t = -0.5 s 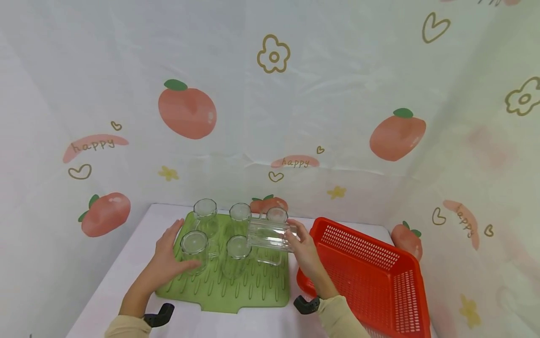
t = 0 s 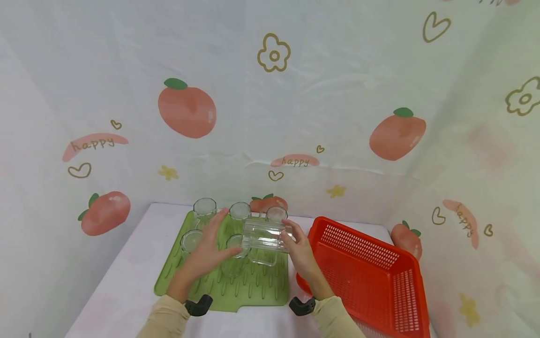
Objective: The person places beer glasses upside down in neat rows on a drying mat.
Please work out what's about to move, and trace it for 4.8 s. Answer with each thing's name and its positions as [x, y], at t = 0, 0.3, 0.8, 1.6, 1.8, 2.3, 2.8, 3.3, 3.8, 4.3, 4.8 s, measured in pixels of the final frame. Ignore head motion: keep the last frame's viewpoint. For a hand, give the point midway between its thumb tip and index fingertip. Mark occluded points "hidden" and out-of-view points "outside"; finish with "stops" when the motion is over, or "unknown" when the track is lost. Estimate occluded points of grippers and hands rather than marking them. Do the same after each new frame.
clear beer glass with handle: [267, 236] [264, 236] [259, 235] [262, 236] [262, 236] [265, 235] [266, 238] [270, 249] [272, 255] [273, 258] hidden
left hand: [231, 229] [240, 226] [248, 227] [252, 228] [253, 230] [256, 229] [267, 232] [282, 248] [283, 249] [283, 252] unknown
right hand: [279, 227] [276, 228] [273, 227] [274, 227] [274, 228] [277, 230] [280, 232] [286, 232] [292, 229] [293, 226] unknown

